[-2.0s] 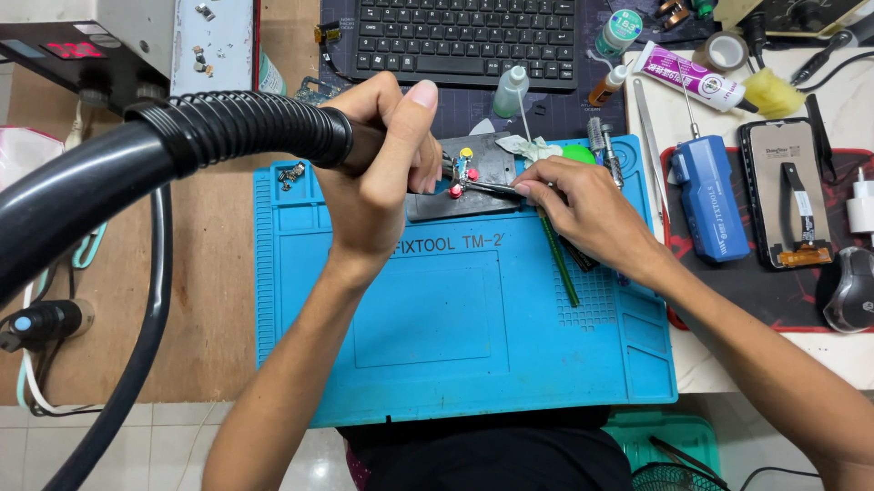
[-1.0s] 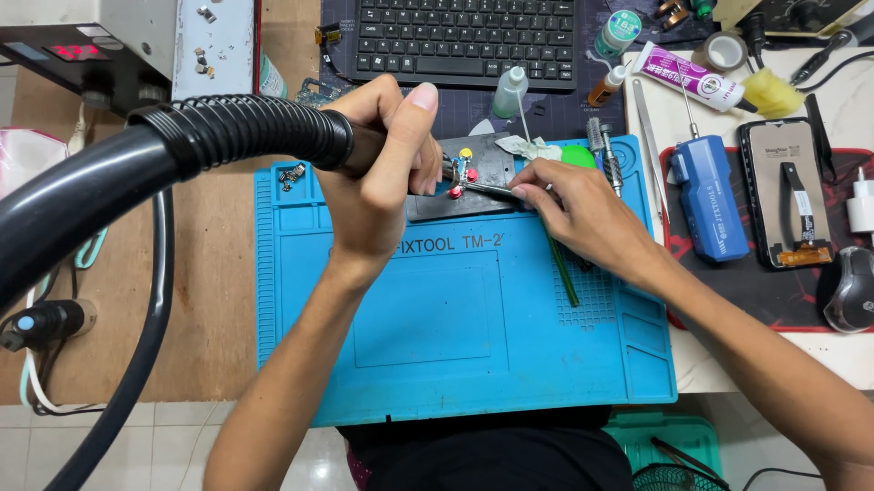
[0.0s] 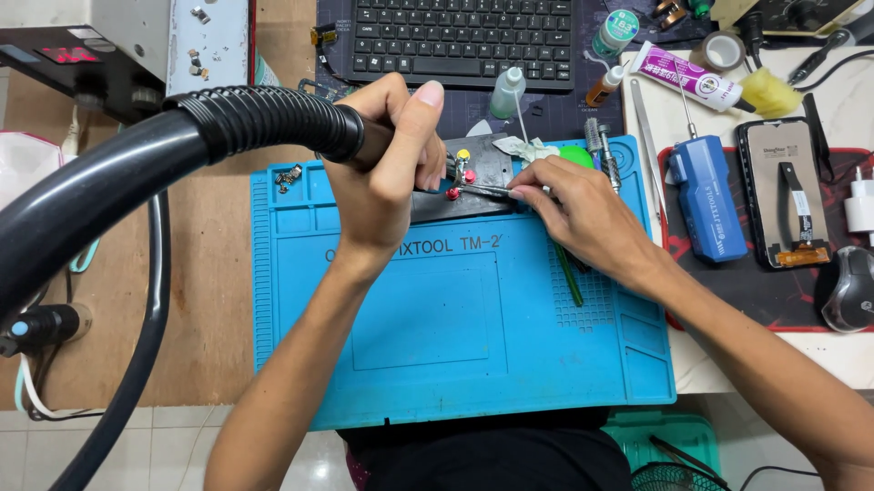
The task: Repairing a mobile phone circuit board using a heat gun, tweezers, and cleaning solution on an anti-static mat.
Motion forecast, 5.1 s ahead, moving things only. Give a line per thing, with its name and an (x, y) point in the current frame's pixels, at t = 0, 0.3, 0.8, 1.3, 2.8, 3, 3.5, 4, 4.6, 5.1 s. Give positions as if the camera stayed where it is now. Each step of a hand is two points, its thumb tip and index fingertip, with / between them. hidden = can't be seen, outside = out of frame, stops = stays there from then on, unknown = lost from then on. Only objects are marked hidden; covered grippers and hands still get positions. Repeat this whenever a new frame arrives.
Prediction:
black heat gun with hose: (388, 149) (392, 150) (384, 152) (383, 155) (384, 151) (387, 151) (375, 185) (370, 182) (371, 181) (366, 176)
left hand: (435, 90)/(405, 162) (443, 94)/(410, 163) (428, 100)/(399, 167) (427, 101)/(395, 167) (430, 91)/(400, 163) (437, 92)/(405, 161) (423, 129)/(401, 198) (417, 127)/(390, 192) (421, 127)/(394, 191) (416, 117)/(385, 187)

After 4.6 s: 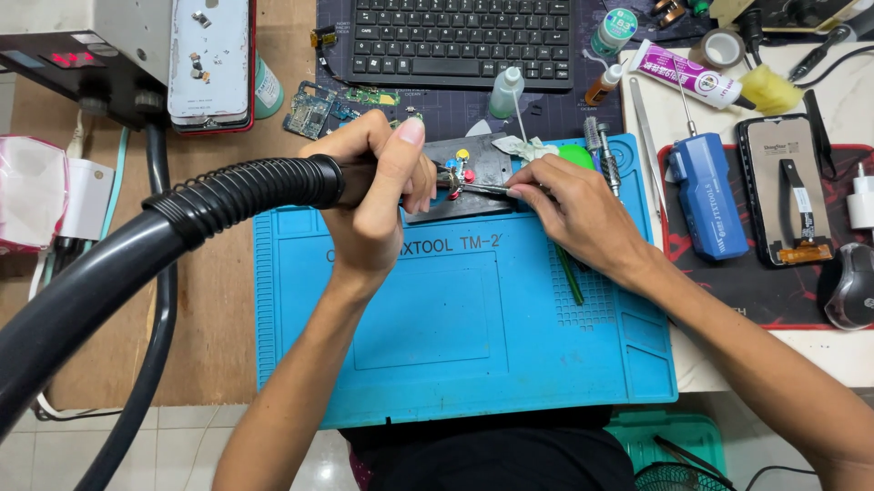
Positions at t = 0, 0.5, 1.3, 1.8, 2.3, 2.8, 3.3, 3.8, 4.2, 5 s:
black heat gun with hose: (369, 180) (364, 176) (366, 171) (366, 172) (369, 169) (373, 167) stops
left hand: (417, 126)/(391, 190) (413, 117)/(383, 186) (414, 112)/(391, 181) (414, 116)/(391, 185) (417, 112)/(394, 182) (424, 111)/(397, 180) stops
right hand: (515, 190)/(513, 191) (514, 189)/(513, 188) (543, 196)/(503, 178) (542, 198)/(493, 183) (549, 198)/(494, 182) (547, 198)/(492, 183) (547, 196)/(495, 184) (546, 199)/(495, 185) stops

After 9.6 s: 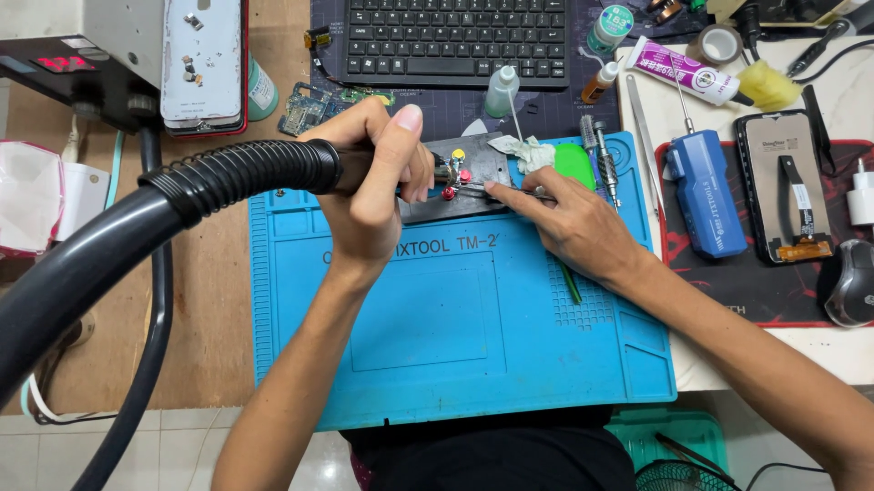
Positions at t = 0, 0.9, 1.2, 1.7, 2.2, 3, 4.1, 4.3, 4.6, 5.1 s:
black heat gun with hose: (366, 168) (343, 181) (321, 208) (282, 224) (282, 221) (286, 219) (287, 217) (289, 214) (294, 212) (295, 210)
metal tweezers: (504, 194) (501, 194) (511, 189) (507, 192) (509, 186) (509, 203) (489, 205) (502, 195) stops
left hand: (414, 113)/(389, 181) (391, 123)/(371, 192) (366, 152)/(358, 214) (311, 167)/(304, 227) (310, 166)/(305, 227) (315, 164)/(312, 222) (314, 162)/(311, 220) (318, 159)/(315, 218) (322, 155)/(317, 219) (315, 152)/(317, 208)
right hand: (543, 196)/(493, 182) (541, 197)/(487, 184) (548, 190)/(498, 177) (527, 199)/(503, 179) (531, 190)/(512, 180) (521, 219)/(519, 196) (491, 219)/(507, 218) (505, 210)/(522, 207) (507, 211)/(513, 199) (523, 217)/(516, 195)

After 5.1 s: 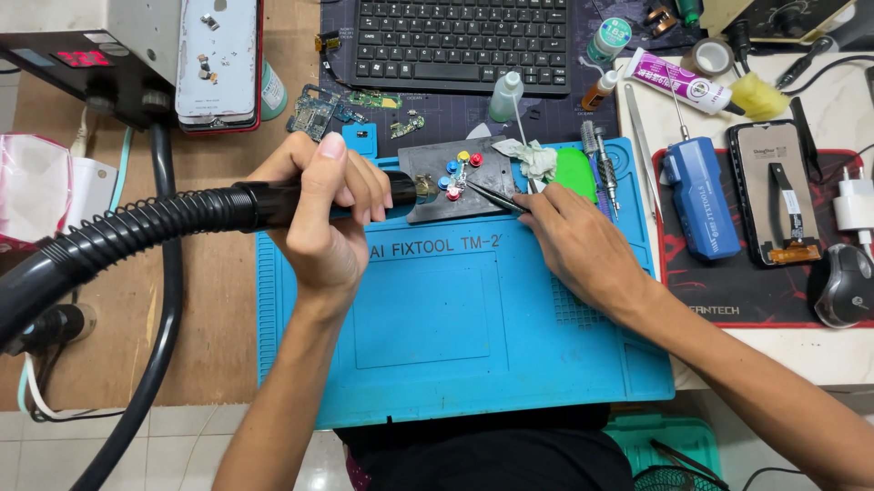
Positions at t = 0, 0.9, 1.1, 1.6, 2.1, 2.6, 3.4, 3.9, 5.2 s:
black heat gun with hose: (314, 199) (207, 174) (212, 174) (199, 174) outside outside outside outside outside
metal tweezers: (507, 202) (497, 213) (499, 214) (497, 224) (338, 218) (221, 318) (254, 362) (325, 326) (337, 312)
left hand: (335, 144)/(335, 199) (87, 194)/(158, 154) (94, 197)/(163, 152) (85, 209)/(155, 150) outside outside outside outside (6, 121)/(56, 105)
right hand: (525, 218)/(519, 196) (513, 226)/(509, 218) (512, 227)/(509, 221) (510, 240)/(506, 230) (348, 220)/(343, 231) (218, 291)/(161, 294) (261, 317)/(227, 348) (347, 278)/(345, 294) (351, 293)/(311, 290)

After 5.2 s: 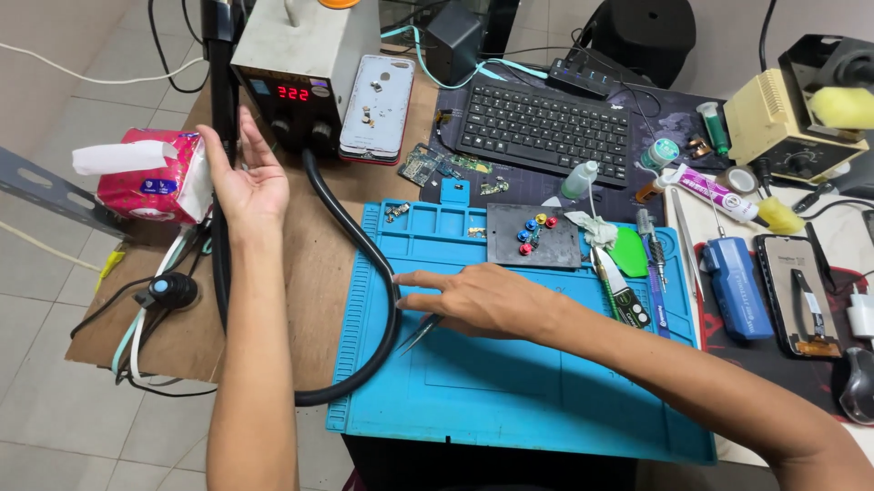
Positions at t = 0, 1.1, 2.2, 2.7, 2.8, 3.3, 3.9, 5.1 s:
metal tweezers: (425, 329) (590, 255) (581, 256) (580, 249) (587, 241) (599, 257) (609, 284) (617, 303)
small phone circuit board: (534, 236) (534, 236) (534, 236) (534, 236) (548, 231) (566, 239) (572, 267) (573, 288)
left hand: (200, 125)/(230, 121) (236, 148)/(259, 145) (538, 171)/(541, 197) (525, 167)/(531, 194) (521, 168)/(526, 196) (517, 174)/(522, 202) (517, 171)/(523, 198) (516, 168)/(522, 194)
right hand: (440, 314)/(407, 304) (601, 260)/(585, 269) (594, 259)/(586, 259) (589, 251)/(582, 249) (598, 248)/(589, 241) (637, 271)/(613, 267) (656, 302)/(630, 292) (653, 320)/(633, 313)

